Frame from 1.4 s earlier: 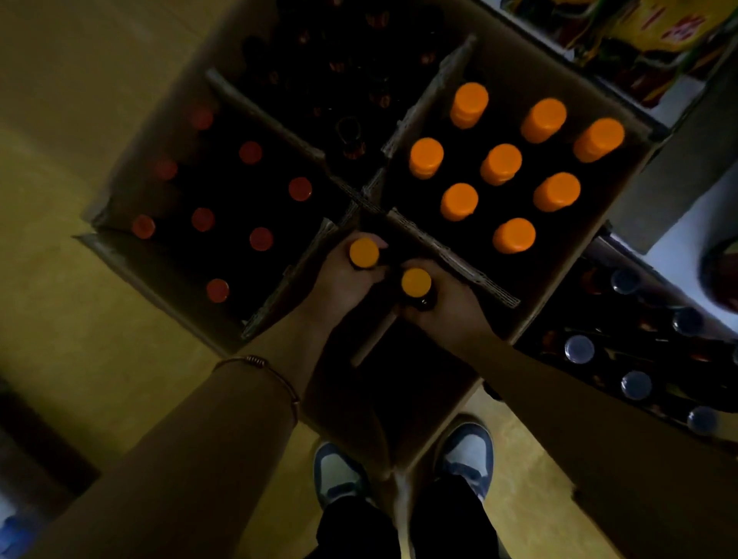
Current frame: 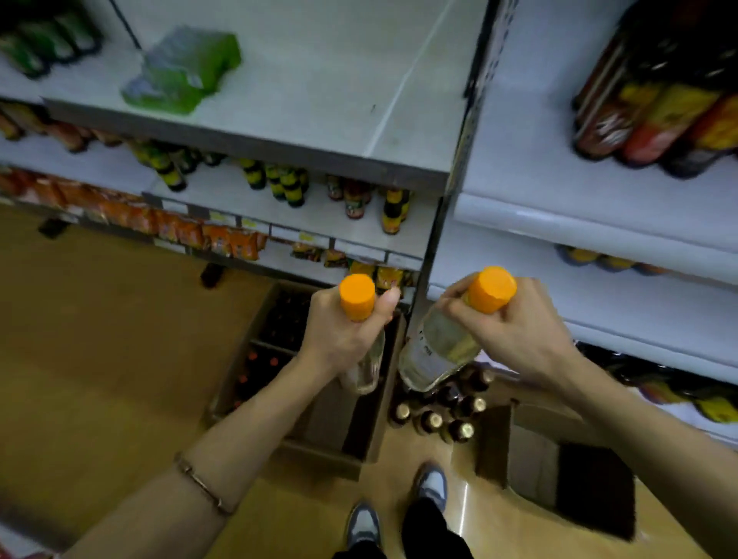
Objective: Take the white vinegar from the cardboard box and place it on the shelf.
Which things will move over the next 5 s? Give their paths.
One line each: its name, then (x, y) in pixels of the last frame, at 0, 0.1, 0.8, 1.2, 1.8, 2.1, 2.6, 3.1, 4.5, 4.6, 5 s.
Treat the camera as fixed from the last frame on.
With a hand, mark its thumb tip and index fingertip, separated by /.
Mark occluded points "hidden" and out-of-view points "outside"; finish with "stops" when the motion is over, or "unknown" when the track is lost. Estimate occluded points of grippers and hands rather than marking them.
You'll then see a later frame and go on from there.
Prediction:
clear white vinegar bottle with orange cap: (361, 340) (393, 327) hidden hidden hidden hidden hidden hidden outside outside outside
clear white vinegar bottle with orange cap: (452, 332) (498, 322) hidden hidden hidden hidden hidden hidden hidden hidden hidden
left hand: (396, 291)/(384, 324) (439, 272)/(417, 306) unknown
right hand: (441, 299)/(439, 308) (487, 277)/(491, 295) unknown

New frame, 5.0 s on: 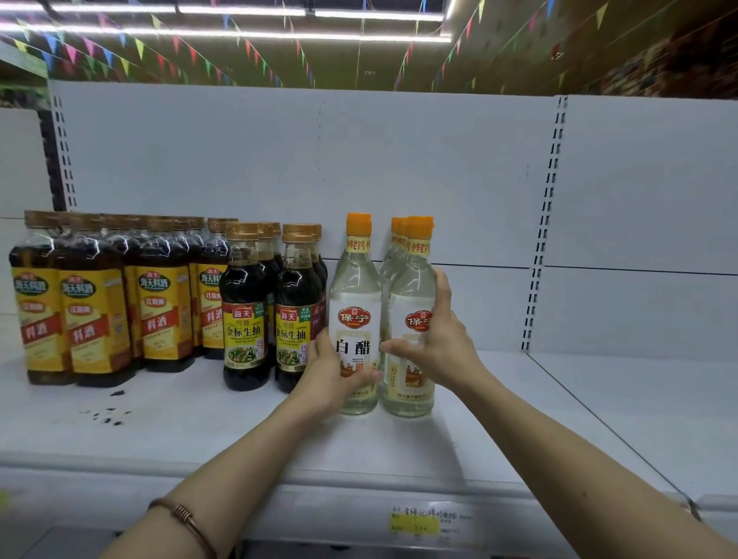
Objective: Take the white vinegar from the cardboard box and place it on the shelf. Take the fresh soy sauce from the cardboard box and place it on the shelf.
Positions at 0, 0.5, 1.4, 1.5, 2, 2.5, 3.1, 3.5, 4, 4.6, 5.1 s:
clear white vinegar bottle with orange cap: (412, 319) (410, 322) (388, 344) stops
left hand: (379, 369)/(335, 324) (336, 368)/(327, 355) outside unknown
right hand: (377, 344)/(431, 266) (382, 377)/(406, 309) outside unknown

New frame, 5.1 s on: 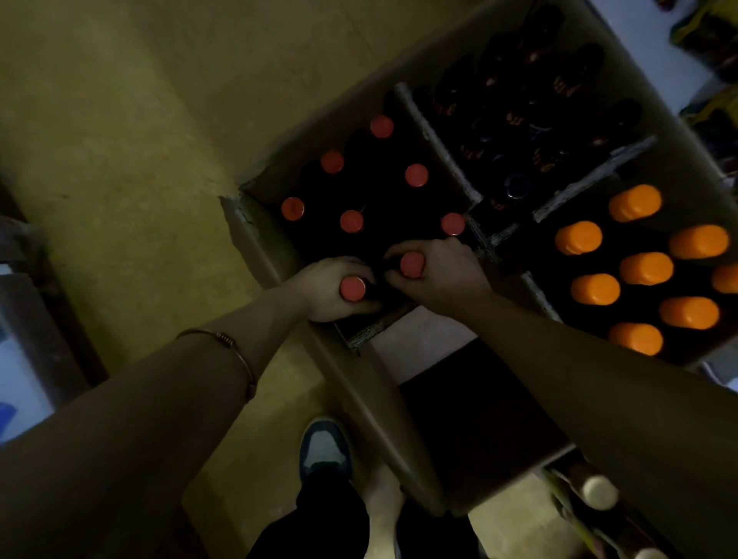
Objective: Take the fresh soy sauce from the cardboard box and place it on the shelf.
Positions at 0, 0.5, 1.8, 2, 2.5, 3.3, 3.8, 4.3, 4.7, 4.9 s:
dark soy sauce bottle with red cap and red label: (353, 293) (320, 253) hidden hidden hidden hidden hidden hidden hidden hidden
dark soy sauce bottle with red cap and red label: (409, 271) (570, 218) hidden hidden hidden hidden hidden hidden hidden hidden
left hand: (378, 308)/(377, 286) (395, 217)/(379, 233) unknown
right hand: (385, 273)/(382, 251) (524, 178)/(506, 157) unknown

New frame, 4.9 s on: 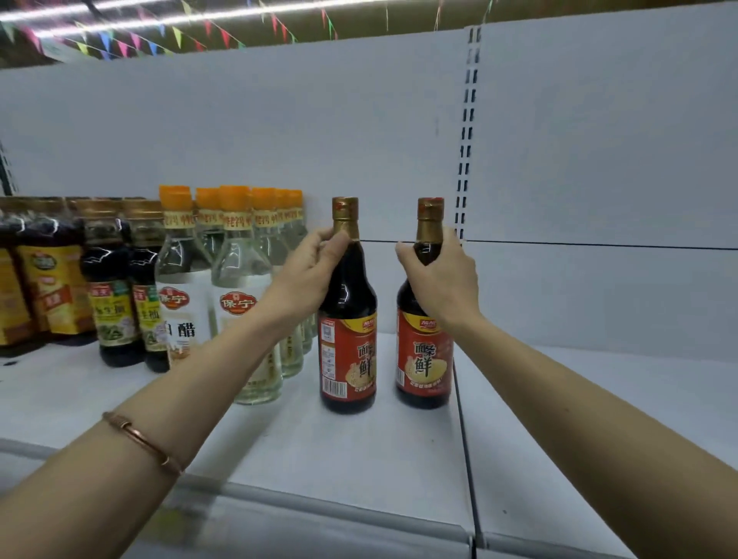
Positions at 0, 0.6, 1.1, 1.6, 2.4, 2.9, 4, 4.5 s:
dark soy sauce bottle with red cap and red label: (347, 309) (353, 294) (355, 284) (358, 278) (359, 279) (359, 279) hidden hidden
dark soy sauce bottle with red cap and red label: (426, 307) (417, 299) (407, 288) (406, 281) (408, 281) (408, 281) hidden hidden
left hand: (350, 230)/(355, 235) (371, 334)/(344, 278) (372, 325)/(347, 288) (370, 315)/(351, 283) (371, 333)/(366, 316) outside unknown
right hand: (402, 241)/(417, 247) (384, 331)/(416, 268) (389, 327)/(419, 257) (394, 314)/(418, 258) (389, 324)/(405, 293) outside/(151, 505) unknown

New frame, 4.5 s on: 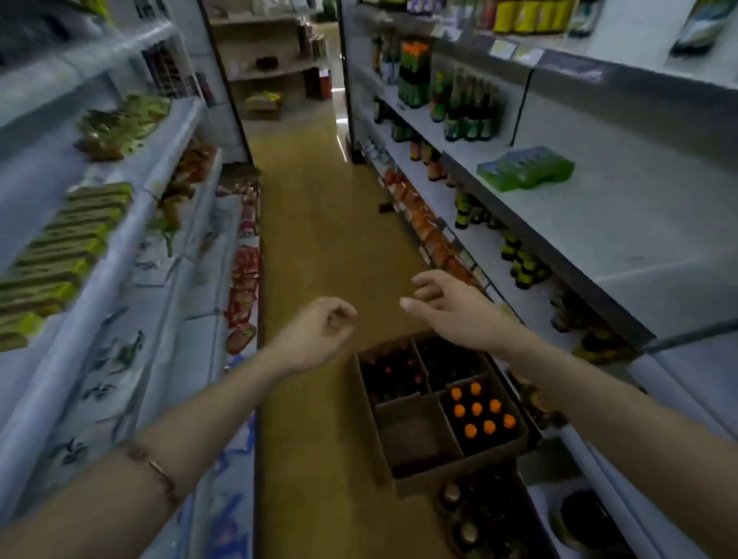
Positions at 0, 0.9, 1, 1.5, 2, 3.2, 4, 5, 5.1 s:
dark soy sauce bottle with red cap and red label: hidden (372, 335) (372, 335) (371, 367) (373, 373) (412, 284) (505, 210) hidden hidden
dark soy sauce bottle with red cap and red label: hidden (387, 361) (387, 361) (387, 361) (390, 367) (438, 262) (536, 232) hidden hidden
left hand: (350, 326)/(356, 316) (368, 316)/(369, 315) (372, 330)/(373, 327) (372, 372)/(375, 364) (377, 380)/(385, 372) (434, 276)/(425, 285) (576, 196)/(541, 200) unknown
right hand: (395, 294)/(408, 277) (389, 315)/(399, 313) (389, 330)/(399, 328) (383, 383)/(390, 370) (384, 381)/(388, 378) (444, 279)/(444, 290) (605, 213)/(606, 234) unknown

